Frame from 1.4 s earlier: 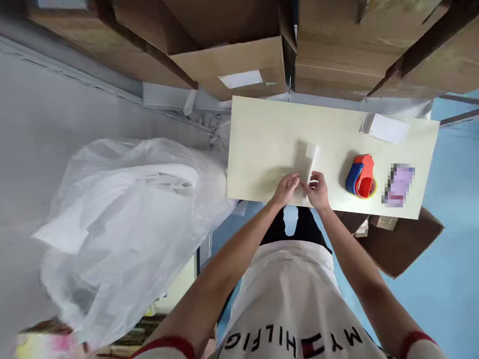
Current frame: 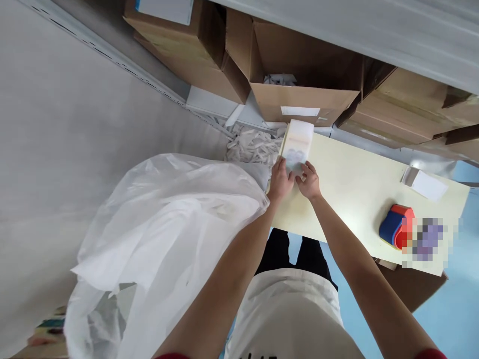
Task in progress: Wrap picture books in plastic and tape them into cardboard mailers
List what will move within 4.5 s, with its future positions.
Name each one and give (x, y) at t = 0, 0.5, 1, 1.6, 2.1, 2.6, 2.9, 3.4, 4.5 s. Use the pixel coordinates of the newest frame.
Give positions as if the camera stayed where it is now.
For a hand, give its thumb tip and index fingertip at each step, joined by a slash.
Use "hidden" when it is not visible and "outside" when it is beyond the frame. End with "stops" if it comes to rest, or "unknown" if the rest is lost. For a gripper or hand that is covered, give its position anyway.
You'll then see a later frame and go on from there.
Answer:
cardboard mailer box with white labels: hidden hidden outside outside outside outside outside outside (372, 251)
left hand: (291, 171)/(288, 158) (296, 196)/(288, 178) (300, 288)/(292, 260) outside outside outside outside outside (316, 258)/(311, 250)
right hand: (296, 177)/(298, 165) (306, 191)/(308, 176) (326, 252)/(319, 236) outside outside outside outside outside (444, 274)/(434, 254)

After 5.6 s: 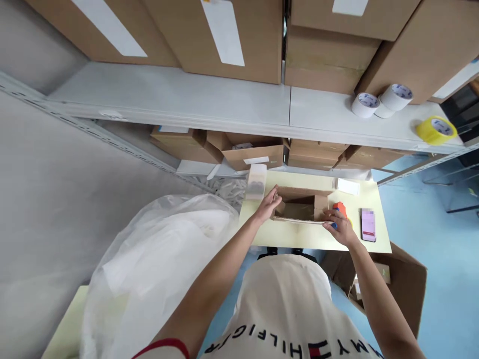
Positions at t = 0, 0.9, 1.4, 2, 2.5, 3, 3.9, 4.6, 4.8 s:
blue and orange tape dispenser: (339, 212) (339, 212) (339, 212) (339, 214) (347, 202) (319, 203) (321, 204) (316, 205) (316, 206)
right hand: (322, 222)/(321, 221) (322, 212)/(322, 198) (319, 214)/(321, 199) (332, 220)/(341, 210) (355, 205)/(351, 199) (323, 194)/(321, 199) (324, 197)/(324, 200) (319, 198)/(318, 201) (319, 198)/(319, 201)

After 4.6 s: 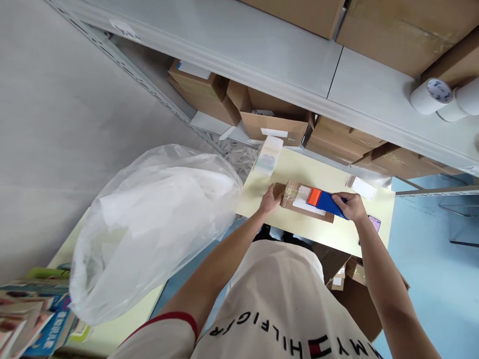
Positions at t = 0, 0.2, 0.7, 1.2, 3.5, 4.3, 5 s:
cardboard mailer box with white labels: (305, 202) (307, 202) (311, 201) (308, 201) (310, 203) (315, 203) (315, 205)
blue and orange tape dispenser: (326, 201) (326, 202) (350, 210) (345, 212) (356, 220) stops
left hand: (280, 193)/(273, 182) (294, 205)/(290, 179) (295, 213)/(301, 182) (329, 226)/(335, 198) (292, 192)/(290, 186) (288, 193)/(286, 187) (299, 219)/(293, 196)
right hand: (332, 195)/(329, 198) (332, 196)/(330, 198) (355, 204)/(350, 206) (352, 207)/(347, 207) unknown

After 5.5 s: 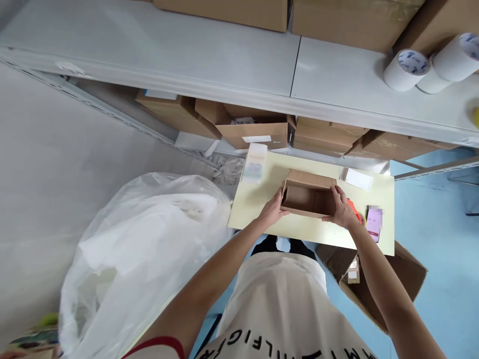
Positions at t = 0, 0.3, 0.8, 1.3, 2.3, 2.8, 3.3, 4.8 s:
small book pack wrapped in white plastic: (255, 162) (255, 162) (254, 163) (253, 155) (311, 201) (307, 197) (307, 197) hidden
left hand: (289, 212)/(283, 187) (288, 211)/(283, 184) (255, 173)/(243, 169) (238, 169)/(238, 161) (298, 201)/(303, 187) (291, 208)/(283, 184) (283, 204)/(289, 199) (297, 217)/(303, 199)
right hand: (322, 216)/(332, 184) (320, 215)/(333, 186) (320, 214)/(333, 187) (318, 215)/(333, 186) (320, 218)/(330, 186) (333, 215)/(346, 198) (329, 216)/(324, 202) (364, 210)/(360, 217)

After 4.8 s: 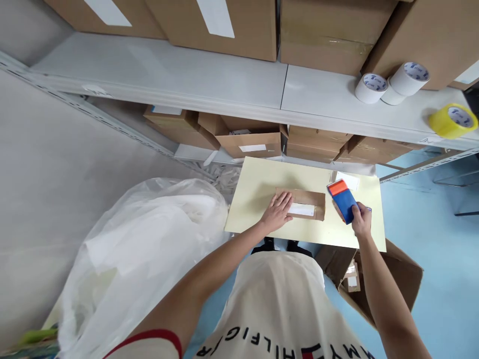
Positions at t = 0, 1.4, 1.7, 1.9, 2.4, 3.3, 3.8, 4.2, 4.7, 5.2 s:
cardboard mailer box with white labels: (301, 204) (297, 211) (297, 210) (297, 209) (299, 208) (294, 208) (295, 205) (294, 206) (294, 201) (288, 201)
blue and orange tape dispenser: (343, 200) (323, 208) (322, 208) (321, 208) (334, 209) (340, 213) (345, 208) (343, 214) stops
left hand: (291, 216)/(296, 199) (269, 200)/(266, 204) unknown
right hand: (350, 203)/(348, 211) (328, 201)/(340, 211) (327, 201)/(339, 211) (327, 201)/(338, 212) (338, 203)/(348, 213) (339, 210)/(348, 216) (343, 217)/(342, 216) (318, 227)/(326, 208) (310, 198)/(309, 201) (332, 222)/(338, 221)

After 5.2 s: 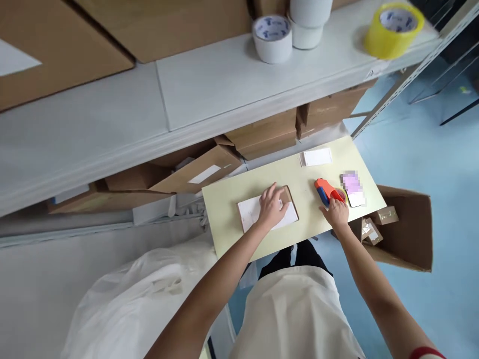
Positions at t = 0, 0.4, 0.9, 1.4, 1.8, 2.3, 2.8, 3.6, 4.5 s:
blue and orange tape dispenser: (329, 193) (328, 203) (328, 205) (329, 202) (322, 229) (312, 231) (307, 232) (299, 195) (305, 206)
left hand: (285, 202)/(283, 190) (319, 185)/(315, 179) (328, 181)/(325, 190) (319, 188)/(314, 193) (295, 194)/(290, 197) (287, 199)/(295, 191) (279, 219)/(287, 209) (286, 205)/(285, 188) (269, 195)/(252, 183)
right hand: (323, 205)/(329, 200) (334, 214)/(332, 216) (334, 217)/(330, 219) (338, 206)/(331, 218) (327, 228)/(323, 246) (317, 231)/(313, 249) (313, 231)/(311, 249) (303, 196)/(295, 185) (311, 214)/(306, 196)

